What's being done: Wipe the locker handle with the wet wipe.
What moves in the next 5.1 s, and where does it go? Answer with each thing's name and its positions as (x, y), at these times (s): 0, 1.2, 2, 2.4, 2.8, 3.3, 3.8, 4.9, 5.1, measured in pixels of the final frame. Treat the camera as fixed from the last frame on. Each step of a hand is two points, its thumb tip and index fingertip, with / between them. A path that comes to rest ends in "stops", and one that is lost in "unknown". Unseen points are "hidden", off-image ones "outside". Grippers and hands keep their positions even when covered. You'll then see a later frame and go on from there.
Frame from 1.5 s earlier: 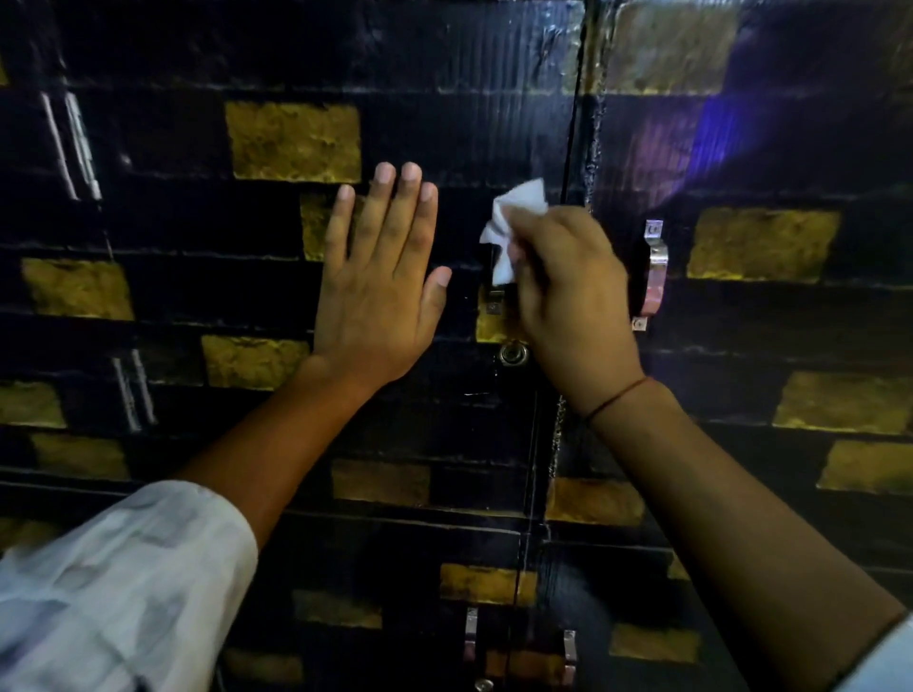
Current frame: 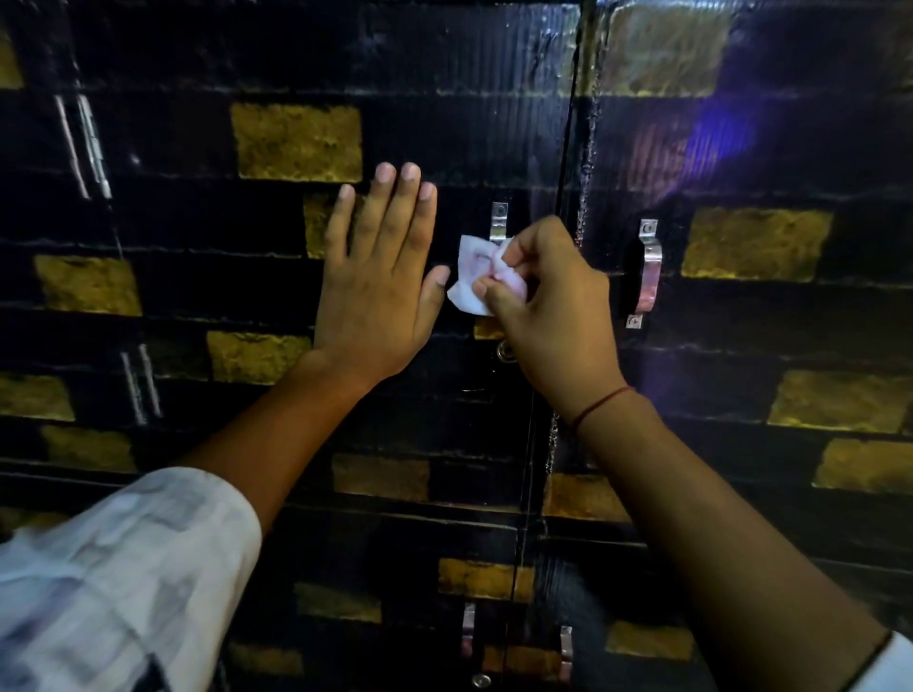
pink-stained white wet wipe: (484, 273) (637, 282) (642, 293) (640, 307) (584, 250) (573, 314) (577, 306) (636, 310) (640, 299)
left hand: (441, 258)/(415, 180) (582, 295)/(572, 180) (577, 306)/(560, 190) (575, 316)/(560, 190) (546, 336)/(499, 209) (547, 338)/(510, 212) (559, 342)/(526, 215) (561, 281)/(561, 186) (563, 283)/(562, 188)
right hand: (483, 274)/(507, 262) (635, 299)/(654, 279) (632, 292)/(663, 292) (658, 321)/(670, 322) (590, 287)/(587, 260) (593, 312)/(612, 304) (586, 328)/(586, 306) (636, 349)/(623, 331) (637, 339)/(625, 319)

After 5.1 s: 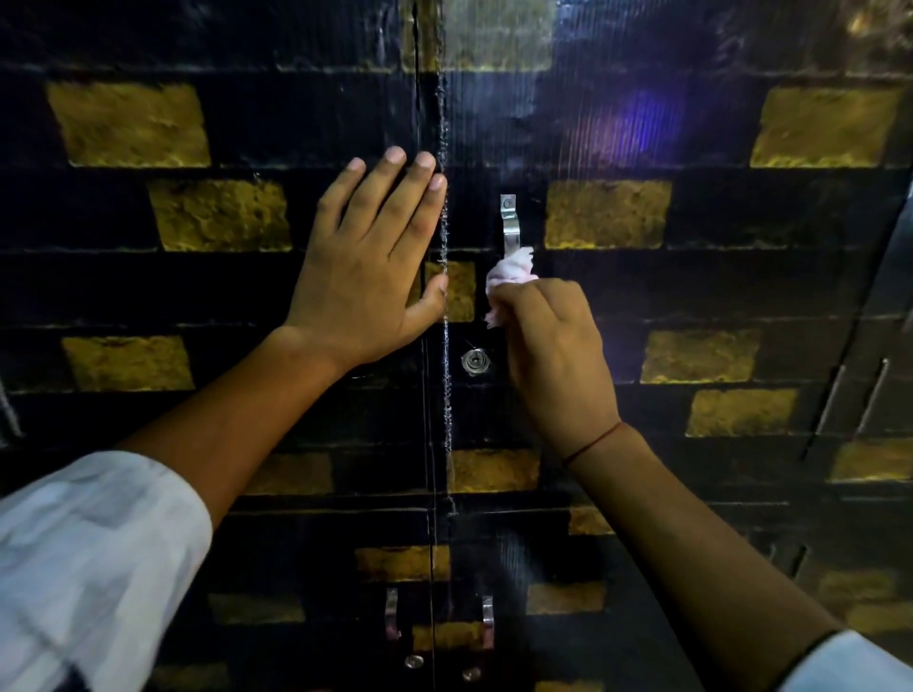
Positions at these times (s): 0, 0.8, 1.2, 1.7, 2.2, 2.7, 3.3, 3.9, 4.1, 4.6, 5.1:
pink-stained white wet wipe: (509, 274) (409, 467) (385, 607) (384, 613) (380, 634) (384, 615) (390, 623) (393, 632) (393, 631) (380, 636) (413, 632)
left hand: (438, 263)/(423, 166) (379, 481)/(358, 418) (359, 604)/(344, 545) (375, 609)/(343, 555) (374, 608)/(343, 557) (375, 610)/(345, 560) (375, 612)/(346, 561) (362, 615)/(341, 553) (361, 613)/(342, 555) (358, 623)/(337, 569) (363, 631)/(352, 574)
right hand: (510, 313)/(498, 294) (417, 494)/(408, 462) (385, 625)/(385, 602) (398, 601)/(402, 606) (391, 622)/(399, 625) (382, 616)/(397, 602) (381, 643)/(402, 598) (400, 639)/(403, 627) (393, 631)/(404, 628) (372, 635)/(374, 658) (404, 625)/(414, 624)

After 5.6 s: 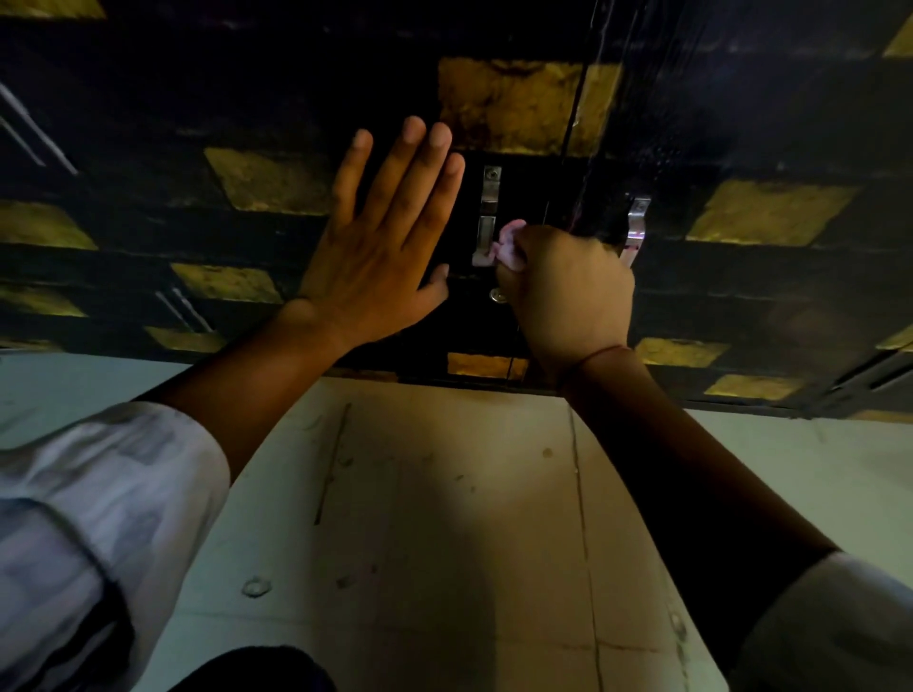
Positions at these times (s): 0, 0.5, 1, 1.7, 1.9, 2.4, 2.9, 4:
pink-stained white wet wipe: (506, 247) (505, 185) (675, 213) (621, 266) (628, 257) (613, 283) (618, 280) (649, 219)
left hand: (442, 246)/(436, 144) (459, 237)/(444, 125) (562, 243)/(600, 129) (581, 272)/(615, 138) (579, 270)/(617, 141) (582, 277)/(616, 152) (576, 274)/(619, 153) (568, 272)/(618, 150)
right hand: (500, 232)/(509, 245) (511, 199)/(515, 191) (706, 208)/(663, 214) (631, 284)/(633, 274) (633, 275)/(641, 270) (590, 293)/(623, 269) (599, 274)/(622, 278) (650, 242)/(651, 219)

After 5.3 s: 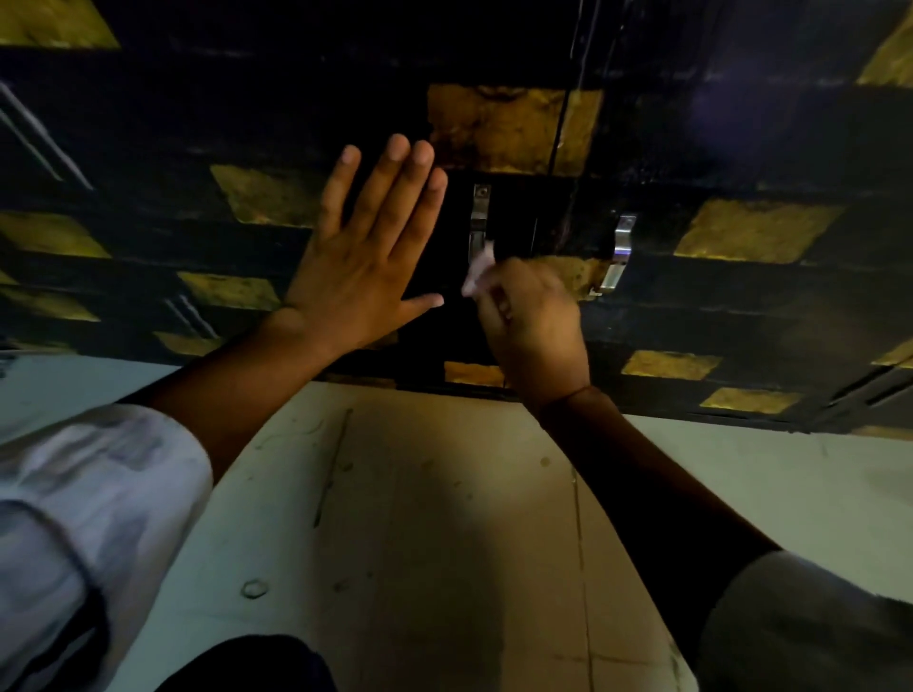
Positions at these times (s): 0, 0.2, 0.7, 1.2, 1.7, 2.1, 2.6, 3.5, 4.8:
pink-stained white wet wipe: (479, 270) (491, 280) (636, 73) hidden hidden hidden hidden hidden hidden
left hand: (444, 287)/(426, 164) (444, 288)/(429, 166) (641, 62)/(633, 17) unknown
right hand: (487, 285)/(483, 287) (495, 302)/(494, 301) (625, 104)/outside unknown

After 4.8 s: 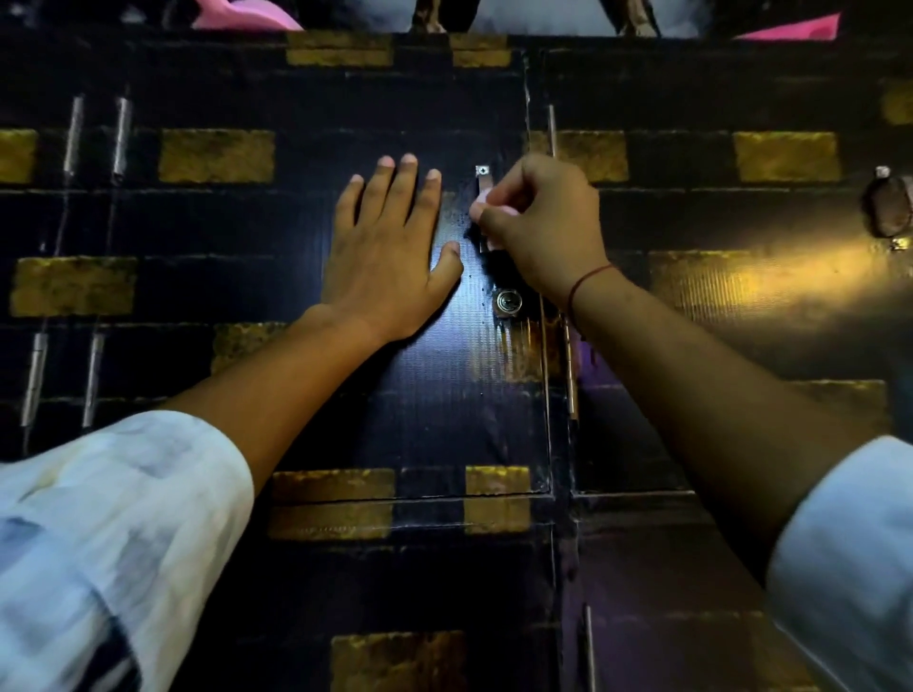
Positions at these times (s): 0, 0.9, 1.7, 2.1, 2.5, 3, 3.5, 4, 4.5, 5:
pink-stained white wet wipe: (488, 204) (472, 169) (452, 202) (482, 194) (469, 239) (471, 279) (500, 505) outside outside outside
left hand: (452, 241)/(423, 169) (448, 241)/(430, 170) (445, 257)/(407, 168) (434, 279)/(413, 192) (434, 278)/(415, 194) (428, 302)/(419, 234) (485, 493)/(497, 431) (486, 681)/outside outside/(436, 659) outside/(431, 670)
right hand: (476, 209)/(493, 210) (489, 169)/(466, 170) (464, 211)/(460, 222) (503, 208)/(488, 209) (483, 260)/(478, 256) (488, 283)/(483, 282) (505, 481)/(498, 482) (569, 679)/(584, 657) outside outside

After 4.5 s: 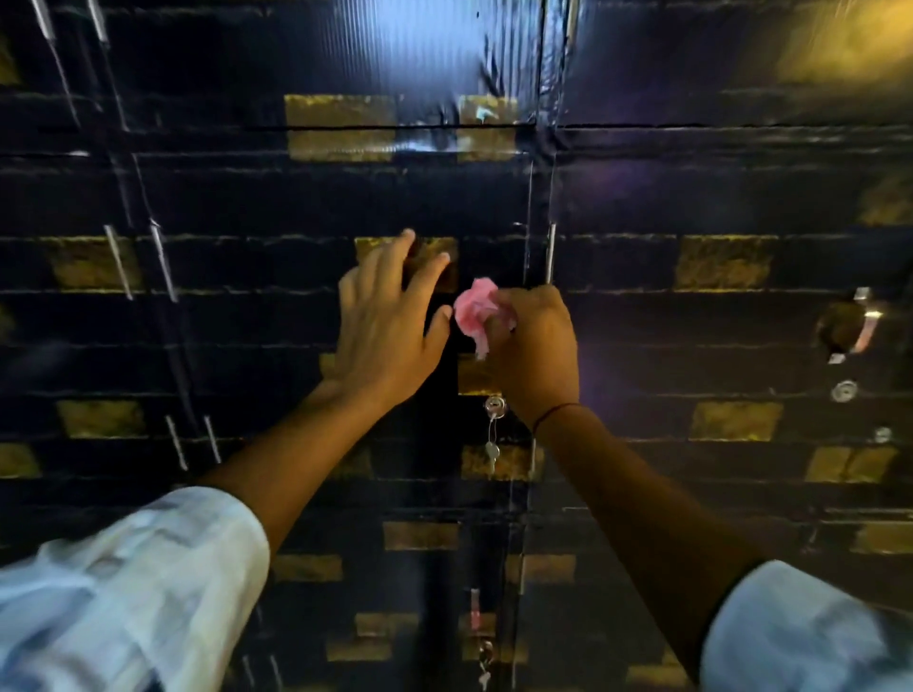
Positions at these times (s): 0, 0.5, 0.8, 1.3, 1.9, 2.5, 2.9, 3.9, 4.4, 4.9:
pink-stained white wet wipe: (479, 310) (476, 319) (484, 313) (486, 348) (477, 345) (492, 355) (497, 317) (499, 321) (499, 341) (491, 359)
left hand: (444, 312)/(434, 258) (437, 329)/(431, 270) (439, 330)/(432, 269) (439, 333)/(430, 272) (438, 332)/(430, 270) (437, 332)/(429, 270) (440, 334)/(432, 272) (440, 336)/(431, 272) (437, 334)/(428, 271) (438, 346)/(426, 287)
right hand: (495, 303)/(486, 301) (474, 312)/(484, 341) (482, 310)/(490, 348) (497, 351)/(495, 343) (491, 342)/(496, 339) (496, 342)/(497, 353) (502, 322)/(499, 318) (504, 332)/(493, 319) (504, 341)/(492, 341) (480, 353)/(491, 359)

